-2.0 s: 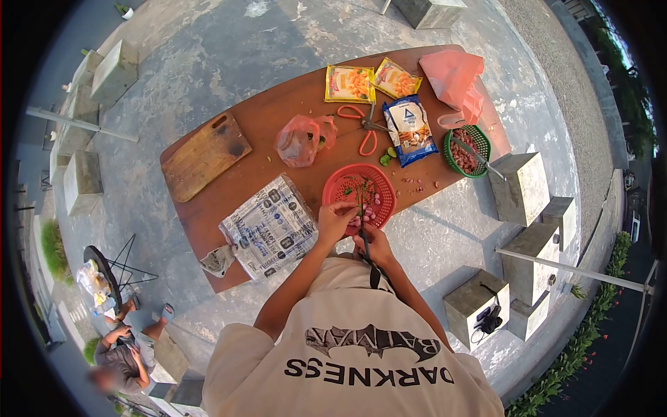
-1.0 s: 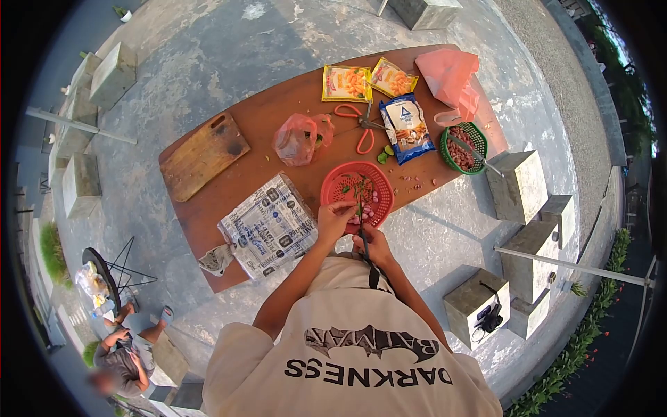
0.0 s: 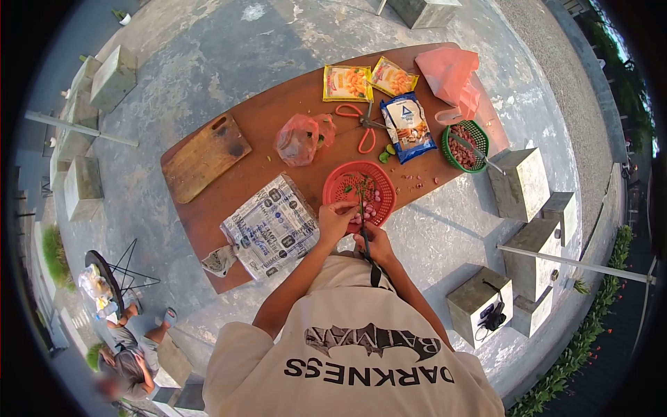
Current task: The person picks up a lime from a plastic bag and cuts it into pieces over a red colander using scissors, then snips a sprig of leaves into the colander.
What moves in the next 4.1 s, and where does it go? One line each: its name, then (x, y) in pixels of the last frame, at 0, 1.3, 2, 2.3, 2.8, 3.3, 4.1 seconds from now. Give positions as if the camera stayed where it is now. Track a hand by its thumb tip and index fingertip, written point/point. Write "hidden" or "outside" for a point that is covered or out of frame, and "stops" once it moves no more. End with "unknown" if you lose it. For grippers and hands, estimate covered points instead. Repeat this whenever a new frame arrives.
black scissors: (363, 224) (365, 225) (368, 230) (399, 241) (418, 303) (432, 239) (378, 220)
light green leaf: (385, 157) (385, 157) (385, 157) (385, 157) (384, 155) (384, 153) (371, 201)
left hand: (356, 207)/(356, 204) (358, 210)/(357, 206) (357, 207)/(356, 204) (373, 172)/(373, 170) (390, 157)/(383, 148) (386, 157)/(378, 146) (369, 203)/(367, 199)
right hand: (354, 236)/(357, 234) (354, 237)/(361, 235) (358, 237)/(363, 236) (389, 242)/(390, 244) (410, 299)/(406, 308) (425, 237)/(425, 242) (369, 226)/(370, 223)

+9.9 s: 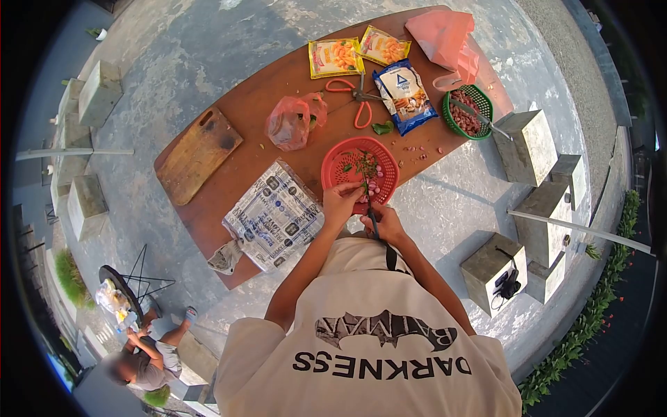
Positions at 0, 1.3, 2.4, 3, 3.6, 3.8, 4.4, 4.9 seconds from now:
black scissors: (370, 207) (371, 209) (370, 210) (372, 210) (372, 212) (370, 214) (378, 210) (407, 204)
left hand: (362, 189)/(362, 184) (366, 193)/(364, 184) (360, 189)/(361, 185) (361, 187)/(361, 183) (355, 184)/(354, 182) (355, 184)/(354, 181) (361, 180)/(357, 168) (382, 176)/(371, 155)
right hand: (362, 219)/(365, 215) (363, 219)/(366, 216) (363, 222)/(368, 220) (363, 221)/(371, 222) (363, 224)/(370, 222) (362, 225)/(368, 220) (368, 220)/(375, 220) (395, 207)/(396, 208)

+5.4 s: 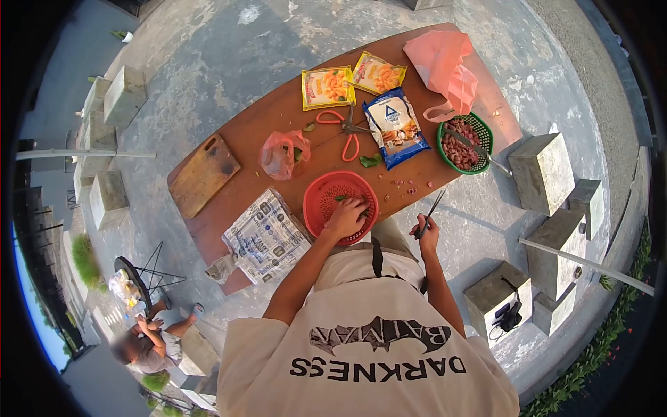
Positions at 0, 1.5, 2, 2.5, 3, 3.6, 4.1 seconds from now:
black scissors: (427, 219) (455, 242) (456, 254) (461, 243) (449, 205) (369, 204) (372, 224)
dark green leaf sprig: (370, 161) (375, 161) (377, 165) (378, 169) (358, 189) (354, 222) (353, 227)
left hand: (365, 217)/(365, 210) (374, 159)/(375, 155) (380, 163)/(383, 163) (381, 168)/(386, 159) (369, 188)/(366, 183) (347, 222)/(352, 217) (343, 232)/(350, 226)
right hand: (420, 213)/(417, 218) (450, 235)/(447, 242) (451, 247)/(446, 256) (456, 237)/(454, 244) (439, 210)/(439, 209) (359, 217)/(361, 206) (358, 232)/(365, 223)

